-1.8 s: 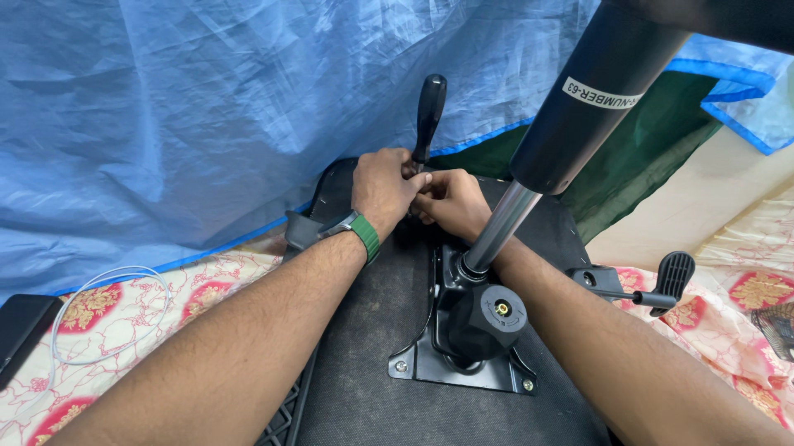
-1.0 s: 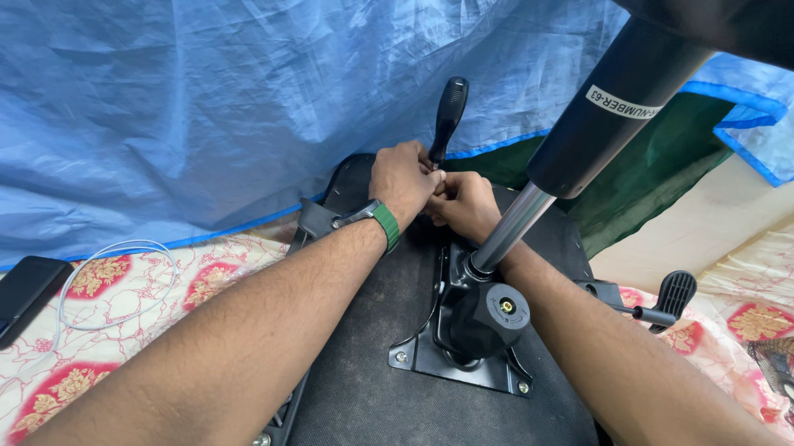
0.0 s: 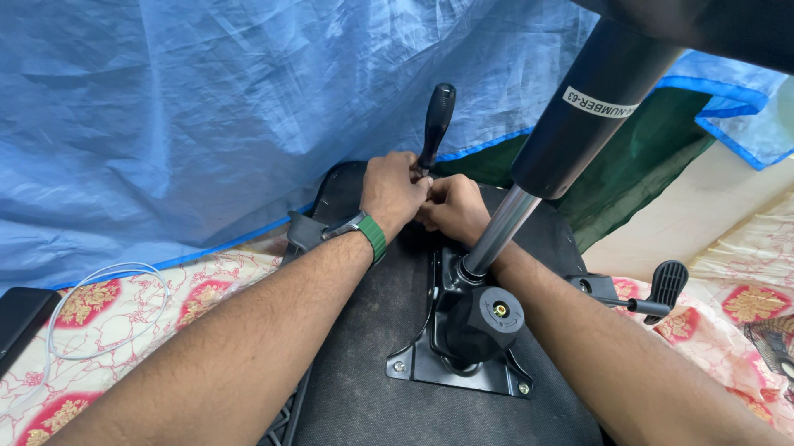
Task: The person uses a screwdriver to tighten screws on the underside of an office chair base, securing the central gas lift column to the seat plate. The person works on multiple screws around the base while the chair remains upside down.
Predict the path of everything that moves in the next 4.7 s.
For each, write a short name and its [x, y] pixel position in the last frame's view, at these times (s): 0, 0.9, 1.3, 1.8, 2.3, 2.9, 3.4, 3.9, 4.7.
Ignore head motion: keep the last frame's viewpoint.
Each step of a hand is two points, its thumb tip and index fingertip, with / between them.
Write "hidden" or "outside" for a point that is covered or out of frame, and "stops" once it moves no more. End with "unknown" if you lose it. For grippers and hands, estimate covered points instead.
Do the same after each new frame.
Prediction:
left hand: [429, 177]/[420, 174] [425, 181]/[418, 184] [428, 184]/[417, 182] [428, 180]/[421, 179] [427, 181]/[420, 176] [422, 181]/[419, 182] [423, 192]/[424, 196] [419, 198]/[416, 202] [426, 203]/[418, 200]
right hand: [414, 203]/[417, 208] [414, 200]/[421, 206] [414, 200]/[423, 206] [414, 198]/[421, 204] [415, 198]/[422, 205] [437, 180]/[431, 153] [424, 159]/[432, 136] [423, 161]/[424, 140] [410, 166]/[420, 157]

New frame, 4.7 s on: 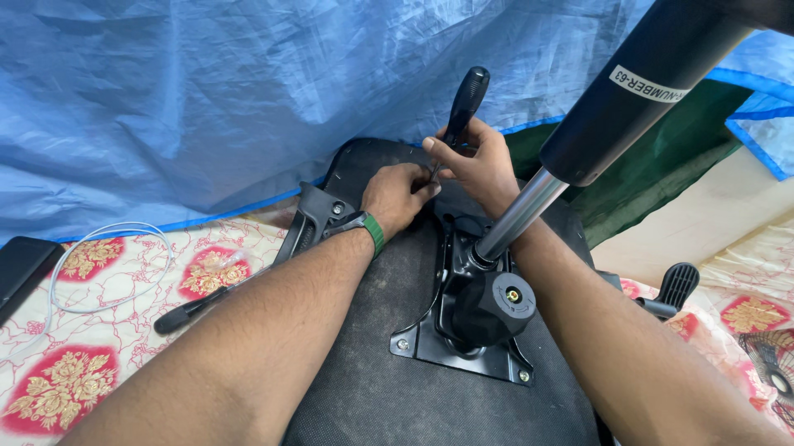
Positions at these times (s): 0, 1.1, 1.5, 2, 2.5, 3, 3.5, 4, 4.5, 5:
right hand: [429, 145]/[439, 137] [437, 144]/[445, 137] [432, 146]/[444, 139] [429, 164]/[432, 150] [431, 165]/[432, 163] [430, 169]/[439, 176] [428, 169]/[436, 175] [428, 168]/[435, 174] [428, 175]/[432, 176] [435, 154]/[431, 132]

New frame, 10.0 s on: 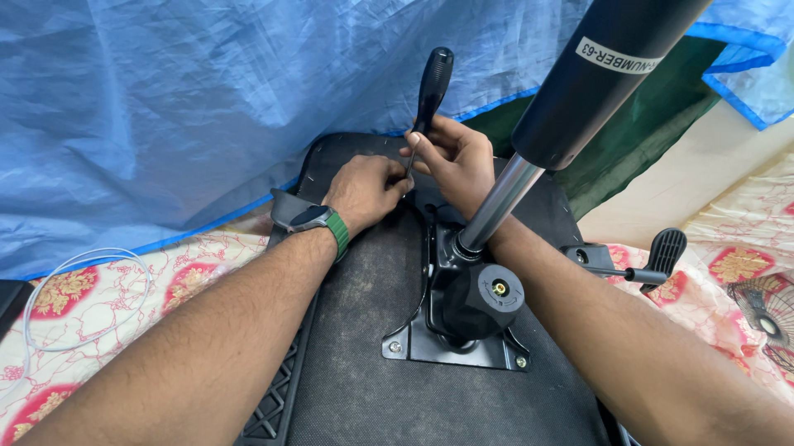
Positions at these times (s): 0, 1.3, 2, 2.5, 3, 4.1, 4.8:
black-handled screwdriver: [428, 105] [606, 175] [610, 194] [635, 211] [652, 224] [594, 138] [601, 105]
left hand: [410, 184]/[405, 182] [289, 141]/[290, 152] [229, 309]/[236, 294] [242, 309]/[250, 295] [236, 286]/[228, 274] [495, 188]/[502, 175] [503, 193]/[492, 192]
right hand: [412, 136]/[409, 124] [597, 174]/[582, 178] [603, 205]/[583, 201] [626, 217]/[605, 215] [652, 226]/[632, 226] [565, 154]/[592, 140] [555, 137]/[580, 118]

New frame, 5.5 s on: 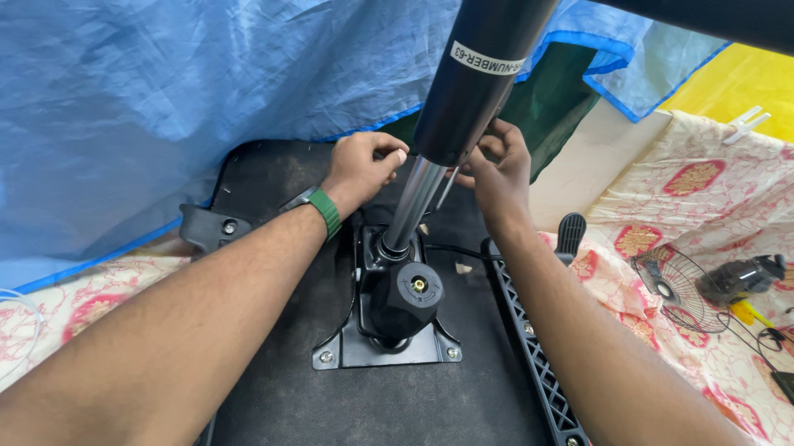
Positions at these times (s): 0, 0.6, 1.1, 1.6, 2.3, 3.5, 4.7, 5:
black-handled screwdriver: [478, 138] [464, 182] [462, 188] [483, 179] [482, 179] [485, 168] [500, 128] [499, 119]
left hand: [403, 153]/[406, 149] [111, 227]/[109, 220] [105, 369]/[102, 363] [139, 355]/[147, 344] [146, 280]/[131, 276] [319, 160]/[318, 154] [430, 191]/[421, 191] [428, 194]/[425, 195]
right hand: [466, 145]/[482, 122] [476, 158]/[460, 163] [472, 166]/[458, 176] [487, 173]/[480, 179] [488, 172]/[477, 180] [485, 171]/[474, 169] [480, 140]/[493, 130] [474, 137]/[487, 125]

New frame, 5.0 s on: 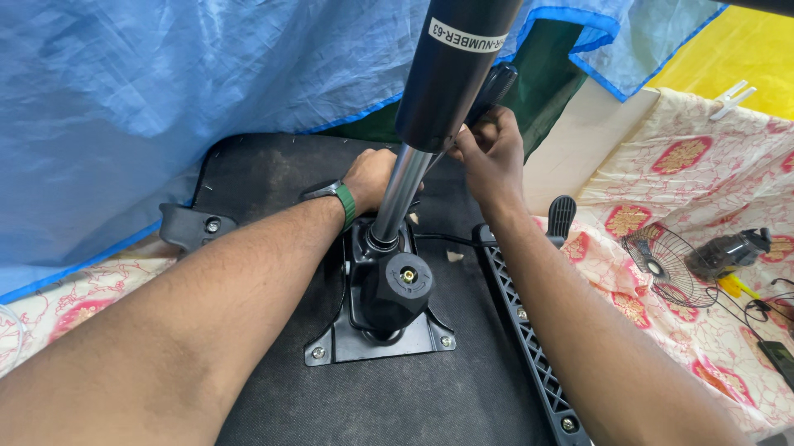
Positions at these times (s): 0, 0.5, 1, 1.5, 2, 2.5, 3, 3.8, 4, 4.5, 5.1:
right hand: [458, 125]/[471, 113] [452, 129]/[457, 108] [452, 129]/[459, 105] [450, 129]/[461, 104] [435, 134]/[455, 106] [442, 131]/[446, 108] [431, 131]/[444, 110] [430, 131]/[447, 107] [428, 130]/[452, 101] [435, 123]/[454, 99] [440, 120]/[456, 98]

